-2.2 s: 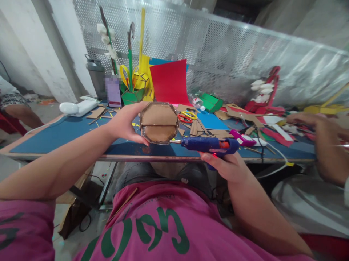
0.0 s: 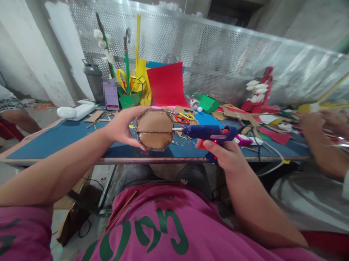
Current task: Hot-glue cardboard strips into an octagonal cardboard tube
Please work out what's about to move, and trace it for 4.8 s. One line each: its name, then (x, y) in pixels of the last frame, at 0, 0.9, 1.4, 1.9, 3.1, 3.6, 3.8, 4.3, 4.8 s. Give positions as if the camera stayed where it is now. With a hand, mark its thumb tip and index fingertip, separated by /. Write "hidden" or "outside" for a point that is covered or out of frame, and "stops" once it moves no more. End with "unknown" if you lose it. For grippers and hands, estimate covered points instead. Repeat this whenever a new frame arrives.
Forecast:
blue hot glue gun: (210, 134) (206, 131) (198, 143) (199, 148) (195, 152) (194, 156) (200, 153) (211, 149) (214, 145)
right hand: (202, 140)/(196, 148) (203, 135)/(194, 141) (195, 148)/(185, 153) (185, 149)/(190, 155) (192, 149)/(188, 148) (190, 154)/(187, 153) (188, 154)/(191, 157) (194, 147)/(196, 154) (200, 148)/(191, 149)

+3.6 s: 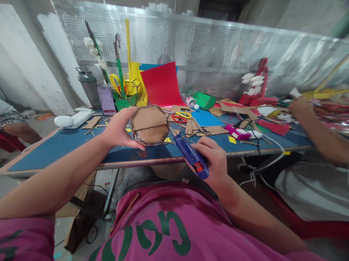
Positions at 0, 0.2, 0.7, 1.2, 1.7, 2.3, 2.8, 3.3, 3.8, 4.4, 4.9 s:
octagonal cardboard tube: (150, 126) (150, 125) (150, 131) (152, 132) (156, 125) (154, 131) (153, 133) (155, 133) (157, 133) stops
blue hot glue gun: (191, 155) (197, 152) (207, 146) (210, 142) (205, 130) (180, 133) (179, 133) (182, 124) (185, 121) (188, 119) (202, 119)
left hand: (141, 152)/(142, 110) (142, 151)/(142, 110) (141, 155)/(145, 113) (143, 155)/(147, 114) (143, 151)/(146, 108) (145, 155)/(151, 112) (147, 157)/(155, 113) (146, 157)/(154, 112) (146, 158)/(154, 115) stops
right hand: (187, 153)/(184, 153) (185, 153)/(188, 156) (191, 146)/(194, 152) (196, 147)/(188, 148) (203, 130)/(193, 139) (167, 138)/(176, 143) (164, 138)/(175, 146) (168, 132)/(168, 131) (170, 128)/(171, 129) (173, 127)/(171, 127) (187, 124)/(186, 129)

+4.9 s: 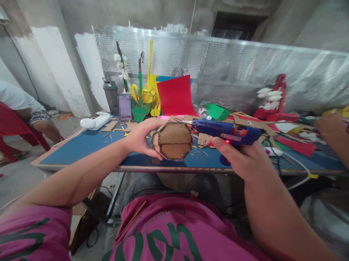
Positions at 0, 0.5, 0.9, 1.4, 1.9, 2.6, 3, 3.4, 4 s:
octagonal cardboard tube: (173, 141) (171, 142) (168, 147) (171, 137) (170, 134) (169, 132) (168, 130) stops
blue hot glue gun: (222, 133) (227, 140) (231, 146) (212, 141) (214, 142) (214, 142) (214, 142) (215, 143) (224, 143)
left hand: (160, 164)/(171, 125) (159, 163)/(169, 125) (156, 164)/(169, 128) (155, 162)/(164, 120) (156, 161)/(164, 120) (156, 158)/(165, 117) (157, 154)/(164, 116) (157, 153)/(163, 114) (159, 151)/(164, 114)
right hand: (207, 137)/(204, 141) (211, 145)/(207, 146) (213, 150)/(210, 153) (207, 140)/(205, 146) (208, 142)/(206, 148) (208, 142)/(206, 149) (208, 142)/(206, 148) (208, 142)/(205, 148) (227, 143)/(209, 151)

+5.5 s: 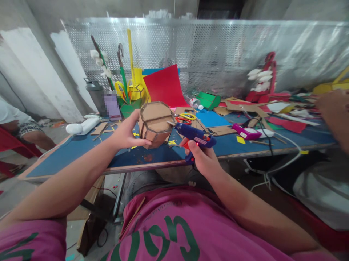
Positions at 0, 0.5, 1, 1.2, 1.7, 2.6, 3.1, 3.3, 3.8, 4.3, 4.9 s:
octagonal cardboard tube: (156, 124) (157, 124) (155, 125) (160, 132) (165, 129) (171, 120) (170, 120) (168, 121) (163, 124) (157, 117) (157, 118)
blue hot glue gun: (194, 136) (195, 139) (200, 128) (192, 123) (190, 117) (207, 114) (202, 112) (199, 112) (190, 112) (204, 132) (195, 135)
left hand: (149, 148)/(149, 109) (148, 148)/(150, 111) (150, 148)/(148, 112) (154, 146)/(156, 121) (152, 143)/(166, 134) (155, 123)/(173, 117) (164, 134)/(157, 99) (164, 131)/(160, 102) (161, 125)/(164, 114) (156, 118)/(153, 107) (158, 121)/(153, 108)
right hand: (188, 139)/(180, 146) (190, 144)/(182, 150) (198, 126)/(189, 134) (188, 120)/(181, 130) (177, 117)/(175, 119) (186, 119)/(191, 117) (183, 121)/(190, 119) (179, 120)/(189, 117) (174, 116)/(181, 117) (193, 138)/(188, 142) (183, 141)/(182, 140)

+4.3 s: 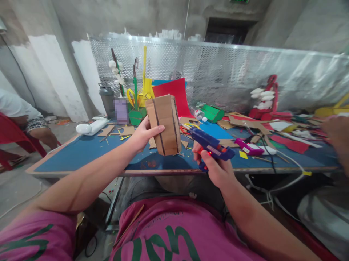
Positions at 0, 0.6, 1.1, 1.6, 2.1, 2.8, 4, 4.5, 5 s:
octagonal cardboard tube: (164, 125) (164, 126) (164, 126) (163, 125) (162, 123) (162, 123) (161, 128) (162, 138) (162, 138)
blue hot glue gun: (210, 144) (200, 146) (197, 148) (197, 151) (199, 159) (201, 158) (206, 139) stops
left hand: (165, 127)/(161, 116) (167, 129)/(162, 116) (166, 131)/(161, 116) (164, 128)/(160, 114) (163, 127)/(160, 114) (162, 126)/(160, 114) (160, 119)/(162, 125) (154, 119)/(149, 123) (140, 116)/(134, 112)
right hand: (200, 149)/(194, 152) (189, 150)/(188, 149) (188, 152)/(187, 155) (188, 155)/(185, 150) (190, 163)/(196, 169) (192, 163)/(197, 169) (204, 135)/(198, 144) (201, 138)/(197, 146) (200, 138)/(197, 146)

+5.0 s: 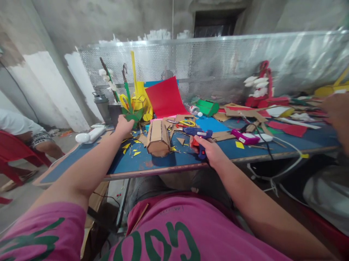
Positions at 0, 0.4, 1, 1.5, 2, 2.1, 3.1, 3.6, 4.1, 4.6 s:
blue hot glue gun: (198, 136) (199, 136) (198, 139) (199, 147) (197, 141) (197, 141) (200, 151) (200, 151) (200, 152) (196, 160)
left hand: (135, 119)/(130, 116) (148, 120)/(143, 120) (163, 127)/(157, 129) (163, 135)/(152, 113) (163, 134)/(154, 114) (163, 134)/(155, 114) (162, 134)/(156, 116) (162, 133)/(156, 116) (162, 133)/(156, 116) (162, 130)/(155, 117)
right hand: (192, 135)/(191, 142) (193, 134)/(192, 143) (192, 140)/(191, 147) (195, 150)/(192, 159) (192, 145)/(188, 152) (192, 144)/(188, 151) (193, 155)/(191, 161) (193, 156)/(189, 160) (193, 156)/(189, 160) (187, 165)/(191, 170)

